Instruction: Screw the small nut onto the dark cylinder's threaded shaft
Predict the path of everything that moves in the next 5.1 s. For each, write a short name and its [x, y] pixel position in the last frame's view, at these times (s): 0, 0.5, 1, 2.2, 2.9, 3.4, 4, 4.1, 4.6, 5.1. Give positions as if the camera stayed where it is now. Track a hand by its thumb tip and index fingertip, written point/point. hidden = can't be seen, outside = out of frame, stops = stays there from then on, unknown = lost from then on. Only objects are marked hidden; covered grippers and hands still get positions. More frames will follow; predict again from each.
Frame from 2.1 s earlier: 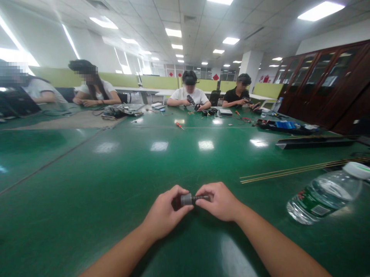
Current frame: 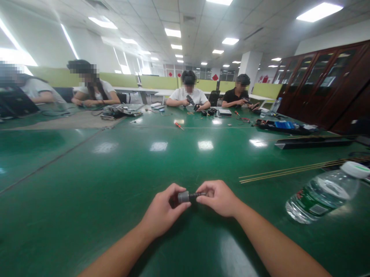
left hand: [188, 203]/[185, 195] [188, 202]/[185, 195] [187, 203]/[185, 195] [186, 201]/[183, 192] [184, 199]/[181, 191] stops

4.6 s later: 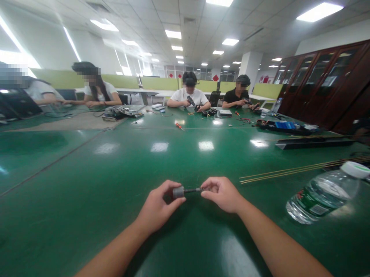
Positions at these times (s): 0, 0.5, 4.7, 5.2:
right hand: [202, 195]/[201, 191] [202, 195]/[202, 191] [197, 218]/[189, 201] [201, 197]/[197, 185]

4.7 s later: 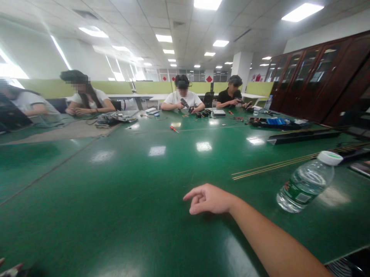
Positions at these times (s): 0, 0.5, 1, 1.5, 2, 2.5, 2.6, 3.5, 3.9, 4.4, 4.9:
dark cylinder with threaded shaft: hidden [179, 191] [179, 200] [181, 200] [181, 201] [181, 201] [181, 201] [181, 200] [181, 200] stops
right hand: [191, 216]/[183, 201] [196, 197]/[191, 185] [194, 211]/[189, 195] [191, 207]/[187, 199] [190, 205]/[189, 202] [190, 204]/[189, 203] [190, 204]/[189, 203] [190, 204]/[190, 203] stops

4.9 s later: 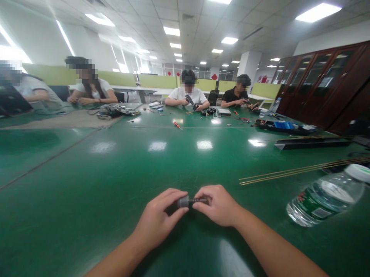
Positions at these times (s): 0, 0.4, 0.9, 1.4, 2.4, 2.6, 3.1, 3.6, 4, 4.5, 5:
right hand: [195, 206]/[196, 205] [195, 205]/[196, 204] [196, 204]/[196, 203] [196, 204]/[197, 202] [197, 203]/[198, 202] [197, 202]/[199, 201] [198, 201]/[199, 201] [198, 201]/[199, 200] stops

